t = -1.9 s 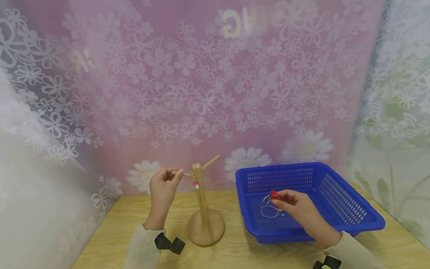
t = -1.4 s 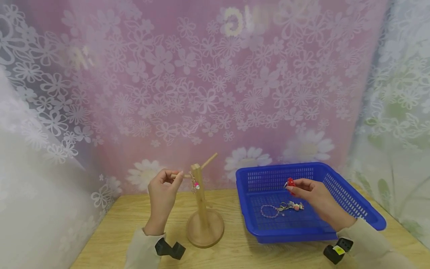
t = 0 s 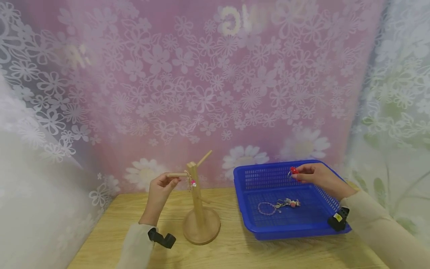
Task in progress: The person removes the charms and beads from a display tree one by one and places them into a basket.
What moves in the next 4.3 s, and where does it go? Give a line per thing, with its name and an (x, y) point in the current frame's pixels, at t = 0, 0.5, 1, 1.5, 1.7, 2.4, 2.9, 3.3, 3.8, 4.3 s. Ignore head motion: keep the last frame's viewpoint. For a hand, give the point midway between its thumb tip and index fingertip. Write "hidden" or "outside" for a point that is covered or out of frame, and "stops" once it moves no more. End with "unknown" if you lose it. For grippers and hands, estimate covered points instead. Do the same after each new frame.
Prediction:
red charm keychain: (292, 172) (289, 171) (285, 176) (278, 184) (276, 186) (279, 196) (276, 204) stops
left hand: (185, 177) (185, 172) (191, 173) (195, 174) (194, 173) (193, 175) (190, 177) (189, 180) (186, 182) (187, 185)
right hand: (296, 174) (293, 173) (290, 178) (285, 185) (283, 187) (283, 194) (281, 184) (274, 179) (251, 188) (233, 190)

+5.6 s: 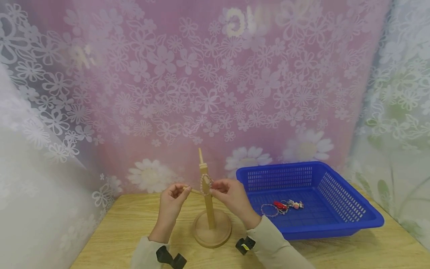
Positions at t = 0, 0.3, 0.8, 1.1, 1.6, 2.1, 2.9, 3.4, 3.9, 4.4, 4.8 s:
pink bead bracelet with charm: (206, 184) (206, 184) (207, 185) (207, 186) (211, 185) (213, 185) (218, 188) (237, 187) (256, 186) (268, 185) (275, 177)
right hand: (215, 189) (213, 188) (215, 188) (215, 185) (220, 182) (221, 180) (226, 181) (245, 180) (262, 179) (272, 177) (280, 170)

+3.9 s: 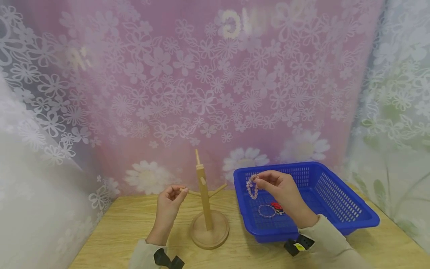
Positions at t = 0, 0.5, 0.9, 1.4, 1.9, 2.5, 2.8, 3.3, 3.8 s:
pink bead bracelet with charm: (253, 187) (264, 185) (271, 177) (277, 174) (281, 175) (275, 183) (276, 188) (274, 197) (273, 209)
right hand: (259, 180) (269, 177) (277, 171) (283, 166) (286, 169) (280, 176) (279, 180) (277, 189) (276, 189)

